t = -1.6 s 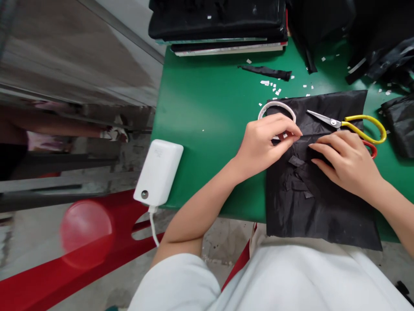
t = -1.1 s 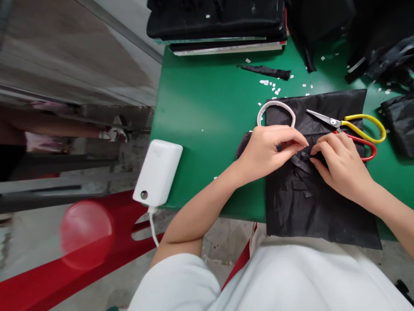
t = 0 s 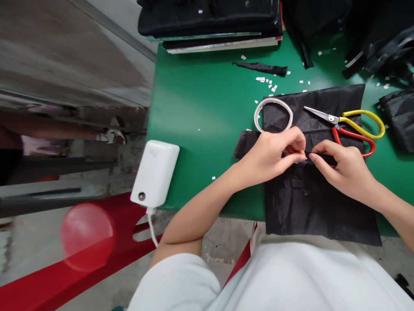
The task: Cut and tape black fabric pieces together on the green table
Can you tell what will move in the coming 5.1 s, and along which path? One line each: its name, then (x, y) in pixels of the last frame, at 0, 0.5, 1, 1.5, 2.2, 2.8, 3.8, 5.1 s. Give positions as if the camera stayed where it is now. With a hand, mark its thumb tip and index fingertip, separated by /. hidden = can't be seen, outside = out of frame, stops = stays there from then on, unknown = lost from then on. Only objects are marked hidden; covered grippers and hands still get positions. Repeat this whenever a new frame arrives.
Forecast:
left hand: (304, 157)/(301, 154) (298, 156)/(301, 158) (298, 157)/(301, 160) (303, 160)/(301, 160) (314, 161)/(302, 167) (313, 158)/(307, 166) (316, 158)/(307, 165) (305, 150)/(293, 154)
right hand: (311, 155)/(311, 160) (310, 159)/(308, 164) (310, 160)/(306, 165) (309, 162)/(305, 169) (314, 156)/(314, 164) (316, 155)/(316, 162) (312, 157)/(313, 162) (338, 133)/(340, 143)

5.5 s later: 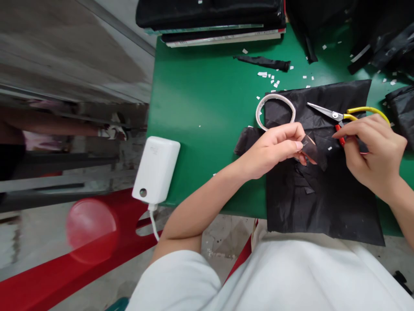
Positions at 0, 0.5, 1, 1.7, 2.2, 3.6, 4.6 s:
small black fabric strip: (312, 151) (316, 160) (316, 156) (320, 152) (321, 151) stops
left hand: (312, 147)/(294, 148) (315, 154)/(299, 154) (328, 149)/(309, 150) (330, 153)/(316, 153) (324, 154)/(318, 153) (325, 152)/(317, 147) (321, 156)/(322, 149)
right hand: (349, 136)/(335, 143) (328, 167)/(320, 177) (316, 168)/(318, 173) (318, 154)/(326, 164) (319, 152)/(327, 164) (319, 154)/(323, 163) (320, 151)/(324, 160)

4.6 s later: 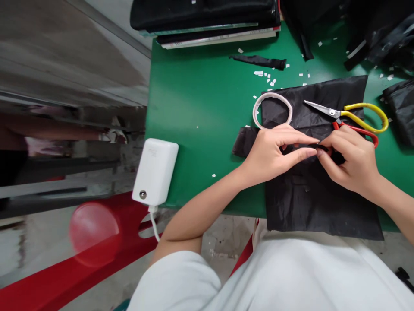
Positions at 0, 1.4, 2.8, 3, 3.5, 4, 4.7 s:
white tape roll: (272, 111) (281, 98) (287, 103) (286, 104) (291, 110) (289, 110) (280, 107)
scissors with yellow and red handles: (345, 117) (345, 117) (342, 127) (341, 126) (337, 126) (335, 125) (336, 122)
small black fabric strip: (320, 148) (309, 152) stops
left hand: (318, 154)/(320, 146) (296, 123)/(294, 107) (301, 124)/(295, 101) (302, 124)/(295, 104) (304, 132)/(302, 116) (300, 130)/(302, 116) (290, 125)/(296, 118)
right hand: (318, 149)/(321, 158) (349, 132)/(351, 113) (341, 144)/(348, 126) (337, 144)/(345, 127) (336, 141)/(340, 124) (335, 139)/(338, 125) (338, 136)/(341, 125)

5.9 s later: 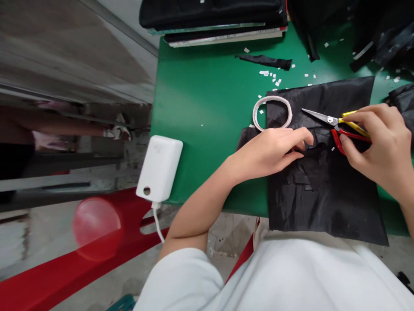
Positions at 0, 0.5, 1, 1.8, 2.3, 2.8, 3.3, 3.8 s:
small black fabric strip: (314, 150) (319, 155) (329, 158) (327, 175) (330, 159) (326, 156) (322, 156) (318, 152)
left hand: (298, 153)/(309, 149) (312, 162)/(321, 150) (320, 161)/(325, 158) (318, 166)/(333, 166) (324, 153)/(320, 156) (314, 150)/(320, 158) (315, 152)/(322, 160) (313, 157)/(317, 146)
right hand: (343, 135)/(340, 123) (319, 163)/(318, 163) (331, 154)/(320, 163) (320, 171)/(328, 181) (321, 154)/(333, 166) (321, 154)/(326, 165) (320, 156)/(324, 166) (319, 158)/(325, 168)

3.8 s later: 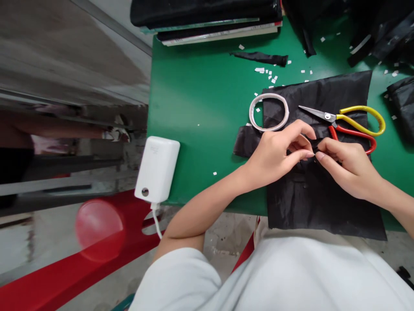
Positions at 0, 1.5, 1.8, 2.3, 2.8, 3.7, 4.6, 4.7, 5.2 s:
left hand: (310, 155)/(314, 143) (326, 150)/(299, 141) (325, 152)/(300, 144) (315, 150)/(305, 146) (322, 151)/(319, 148) (328, 153)/(313, 155) (331, 159)/(311, 161) (331, 160)/(311, 162) (332, 163)/(312, 163)
right hand: (317, 155)/(322, 165) (322, 153)/(308, 152) (317, 154)/(306, 152) (316, 158)/(305, 158) (319, 153)/(316, 160) (321, 149)/(327, 164) (320, 154)/(316, 162) (320, 154)/(316, 164) (323, 155)/(318, 168)

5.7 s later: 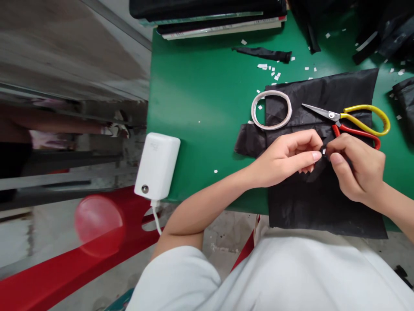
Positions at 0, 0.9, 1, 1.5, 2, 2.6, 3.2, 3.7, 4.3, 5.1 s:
left hand: (339, 158)/(317, 160) (330, 155)/(312, 150) (326, 156)/(316, 158) (320, 156)/(316, 165) (325, 159)/(313, 168) (326, 158)/(313, 169) (328, 161)/(313, 169) (328, 158)/(313, 167) (325, 158)/(313, 167) (322, 156)/(311, 166)
right hand: (331, 155)/(325, 164) (324, 153)/(328, 163) (325, 153)/(328, 163) (323, 156)/(328, 167) (323, 157)/(330, 169) (322, 160)/(329, 170) (323, 159)/(331, 170) (324, 158)/(329, 170) (324, 159)/(329, 170) (321, 158)/(325, 169)

